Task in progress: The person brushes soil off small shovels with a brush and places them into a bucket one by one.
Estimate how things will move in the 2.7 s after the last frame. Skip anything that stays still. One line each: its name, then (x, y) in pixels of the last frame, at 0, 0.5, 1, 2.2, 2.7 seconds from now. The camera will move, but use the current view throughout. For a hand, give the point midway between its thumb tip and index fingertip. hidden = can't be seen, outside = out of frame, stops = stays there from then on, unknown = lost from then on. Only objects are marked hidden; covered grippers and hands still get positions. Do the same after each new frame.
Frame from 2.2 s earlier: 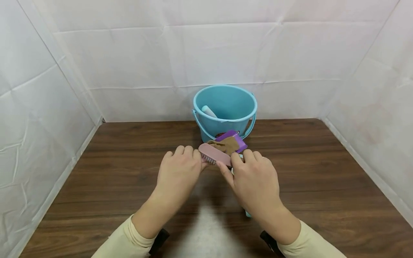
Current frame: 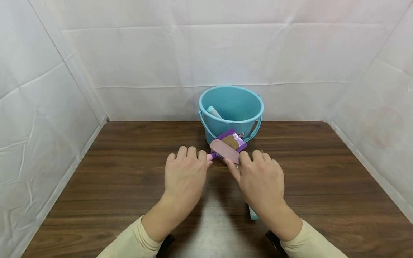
pink scrub brush: (228, 152) (247, 139) (227, 153) (228, 154) (234, 148)
right hand: (239, 164) (254, 150) (237, 164) (238, 165) (244, 158)

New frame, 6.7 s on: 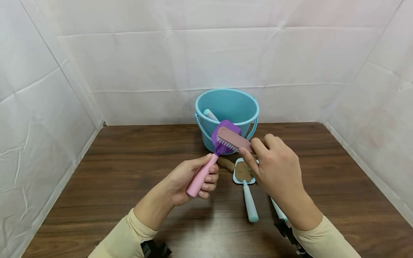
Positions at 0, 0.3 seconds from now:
pink scrub brush: (236, 140) (230, 147)

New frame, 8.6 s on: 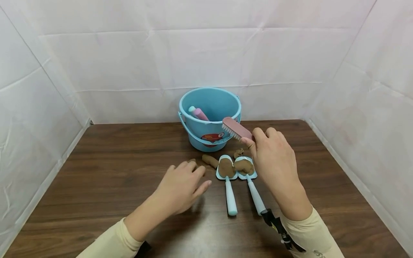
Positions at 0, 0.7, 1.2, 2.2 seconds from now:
light blue pointed shovel: (228, 183) (230, 183) (217, 176) (207, 168)
left hand: (209, 176) (229, 188) (217, 185) (202, 173)

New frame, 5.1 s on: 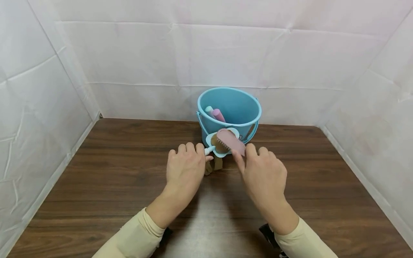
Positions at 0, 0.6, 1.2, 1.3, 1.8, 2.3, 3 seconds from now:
pink scrub brush: (233, 143) (224, 147) (229, 144) (229, 144) (241, 138) (219, 155) (247, 137)
light blue pointed shovel: (213, 148) (211, 149) (212, 151) (212, 151) (211, 153) (210, 156) (211, 157)
left hand: (206, 157) (205, 158) (205, 159) (205, 160) (205, 162) (205, 164) (203, 167)
right hand: (243, 156) (235, 159) (239, 155) (240, 155) (248, 151) (231, 166) (254, 152)

